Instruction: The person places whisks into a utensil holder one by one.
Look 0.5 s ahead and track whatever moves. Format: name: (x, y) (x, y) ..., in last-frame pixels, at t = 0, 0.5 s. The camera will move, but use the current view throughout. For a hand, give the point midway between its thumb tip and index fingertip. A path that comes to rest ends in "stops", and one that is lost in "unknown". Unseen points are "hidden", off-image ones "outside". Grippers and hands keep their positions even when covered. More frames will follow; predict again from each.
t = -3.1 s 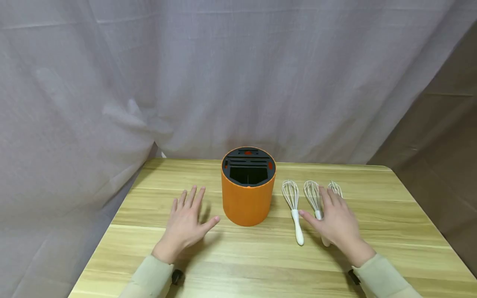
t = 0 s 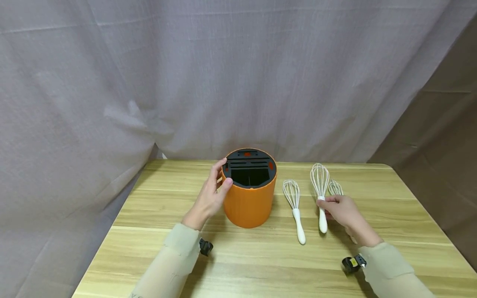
white whisk: (321, 196) (313, 159)
right hand: (326, 201) (316, 166)

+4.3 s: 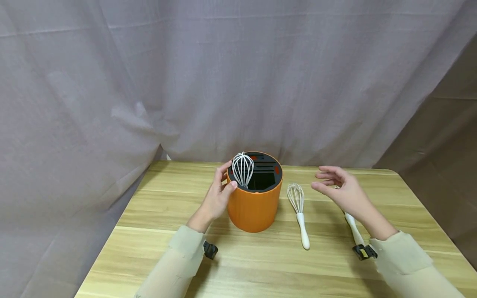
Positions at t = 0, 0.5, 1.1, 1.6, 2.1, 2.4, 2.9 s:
white whisk: (349, 216) (349, 216) (349, 216) (349, 214) (347, 209) (340, 192) (327, 169)
right hand: (322, 176) (346, 198) (357, 214) (355, 218) (353, 212) (346, 196) (329, 176)

